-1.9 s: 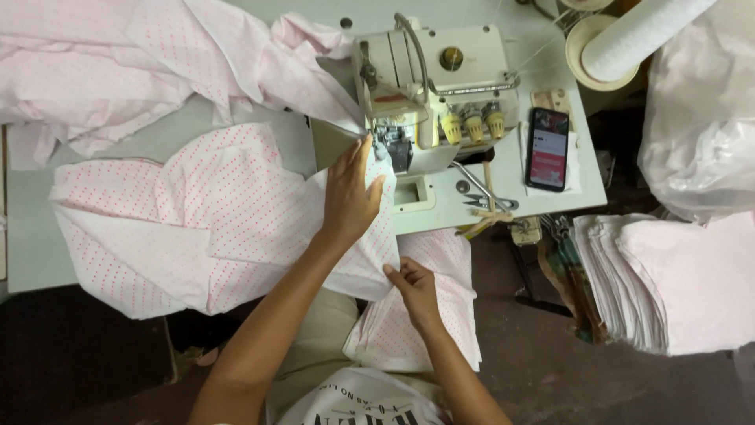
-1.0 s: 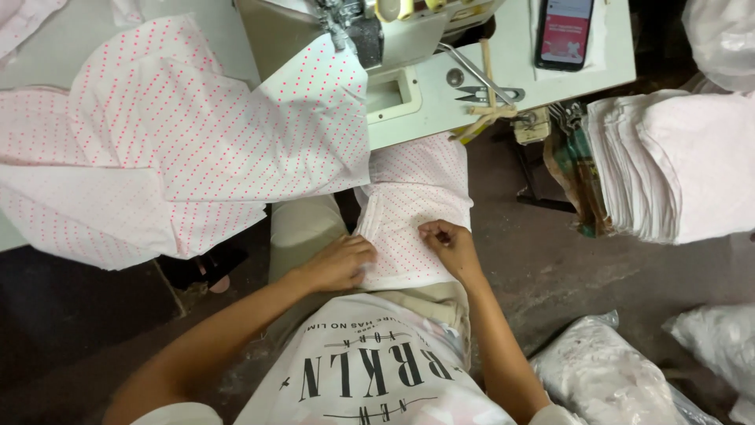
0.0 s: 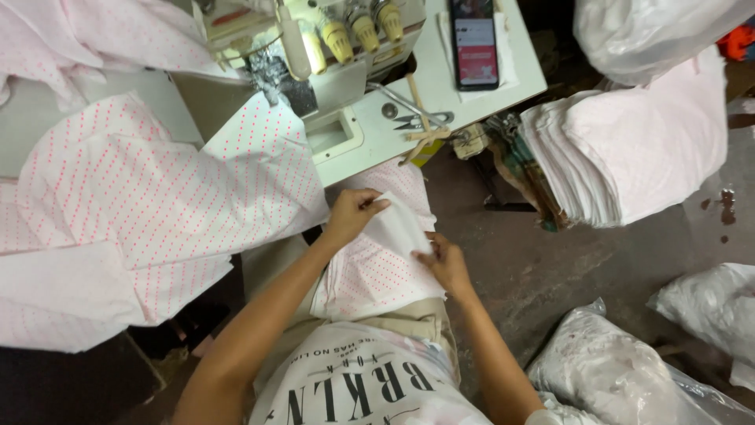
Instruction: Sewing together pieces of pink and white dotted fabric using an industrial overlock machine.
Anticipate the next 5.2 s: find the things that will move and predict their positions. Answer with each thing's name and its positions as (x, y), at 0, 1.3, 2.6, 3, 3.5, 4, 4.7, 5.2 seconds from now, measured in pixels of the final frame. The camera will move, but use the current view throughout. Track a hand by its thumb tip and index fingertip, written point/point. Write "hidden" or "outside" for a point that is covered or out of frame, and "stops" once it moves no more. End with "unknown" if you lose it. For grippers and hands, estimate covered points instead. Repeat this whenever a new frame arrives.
pink dotted fabric panel: (206, 201) (162, 172) (258, 227) hidden hidden hidden hidden hidden
pink dotted fabric panel with pale reverse: (383, 250) (216, 218) (273, 267) (243, 253) (219, 208) (245, 186) (188, 167) (158, 106)
left hand: (388, 202)/(389, 200) (272, 123)/(253, 120) (93, 290)/(93, 277) (167, 93)/(165, 86) (276, 138)/(266, 118) (221, 92)/(201, 65) (257, 128)/(226, 88) (189, 50)/(144, 14)
right hand: (420, 250)/(424, 236) (303, 190)/(304, 183) (395, 279)/(397, 272) (326, 264)/(326, 258) (298, 172)/(299, 170) (305, 190)/(309, 185) (302, 181)/(304, 185) (285, 137)/(291, 153)

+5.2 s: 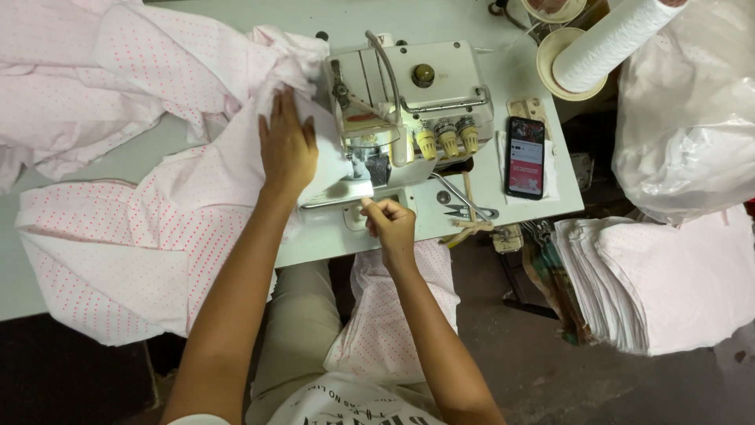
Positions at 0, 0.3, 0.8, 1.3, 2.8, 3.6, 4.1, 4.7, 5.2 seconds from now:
pink dotted fabric panel with pale reverse: (265, 153) (256, 157) (206, 97) (215, 93) stops
pink dotted fabric panel: (124, 260) (124, 260) (124, 260) (134, 266) (288, 229) (288, 229) (288, 229) (240, 192) (186, 284)
pink dotted fabric panel with pale reverse: (395, 325) (395, 325) (395, 325) (395, 325) (400, 321) (397, 328) (424, 352) (304, 271) (225, 258)
left hand: (310, 122)/(288, 93) (275, 189)/(301, 206) (193, 103)/(182, 109) (228, 202)/(227, 204) (349, 357)/(357, 351) (400, 296)/(403, 292) (336, 315)/(340, 310) (363, 187)/(347, 178) (194, 171)/(196, 172)
right hand: (362, 201)/(362, 214) (393, 235)/(393, 248) (382, 274)/(386, 291) (260, 276)/(266, 255) (410, 312)/(404, 307) (417, 349)/(421, 335) (444, 409)/(438, 405) (371, 261)/(374, 258) (288, 274)/(291, 266)

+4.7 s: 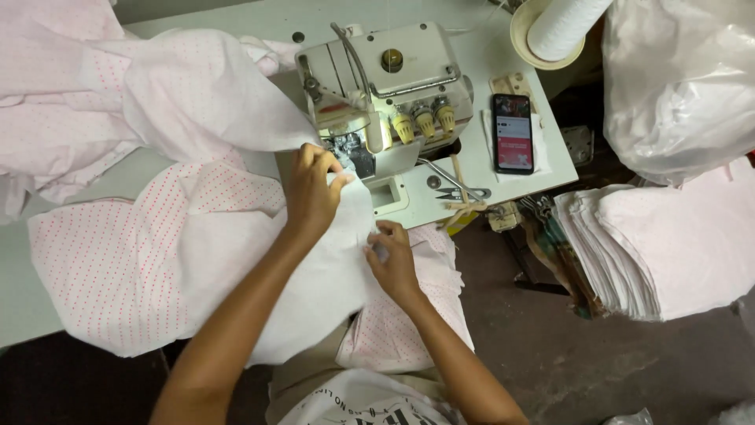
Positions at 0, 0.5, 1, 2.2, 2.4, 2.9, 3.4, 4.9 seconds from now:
pink dotted fabric panel: (230, 195) (185, 287) outside (300, 311) hidden hidden hidden hidden
pink dotted fabric panel with pale reverse: (301, 266) (212, 262) hidden (309, 338) (299, 271) (295, 229) (318, 216) (235, 150)
left hand: (349, 177)/(332, 170) (177, 175)/(178, 176) unknown
right hand: (366, 249)/(369, 246) (280, 266)/(282, 258) outside (403, 352)/(414, 339) (371, 288)/(381, 267) (354, 216)/(355, 214) (360, 218)/(360, 221) (363, 196)/(366, 218)

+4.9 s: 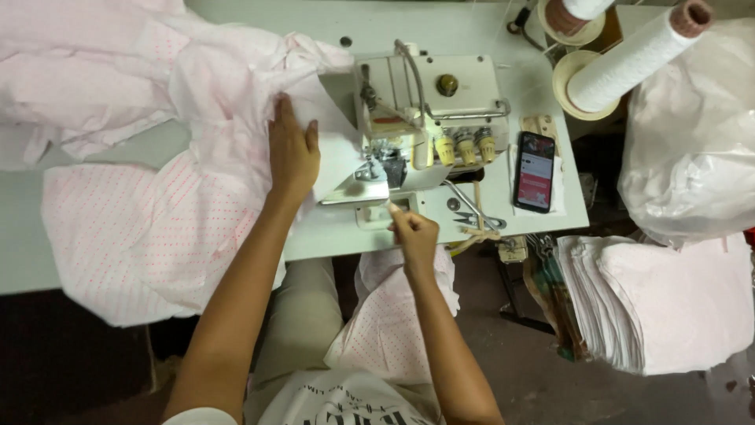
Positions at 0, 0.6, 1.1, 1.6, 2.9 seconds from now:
pink dotted fabric panel with pale reverse: (271, 142) (237, 59) (257, 79) stops
pink dotted fabric panel: (136, 242) (136, 242) (166, 248) (177, 231) (270, 259)
left hand: (314, 127)/(286, 97) (237, 69)/(226, 66) (248, 169)/(234, 164) (145, 146)/(135, 147) (298, 209)/(302, 195)
right hand: (390, 209)/(389, 230) (398, 268)/(400, 291) (360, 279)/(362, 297) (345, 294)/(352, 310) (363, 199)/(376, 233)

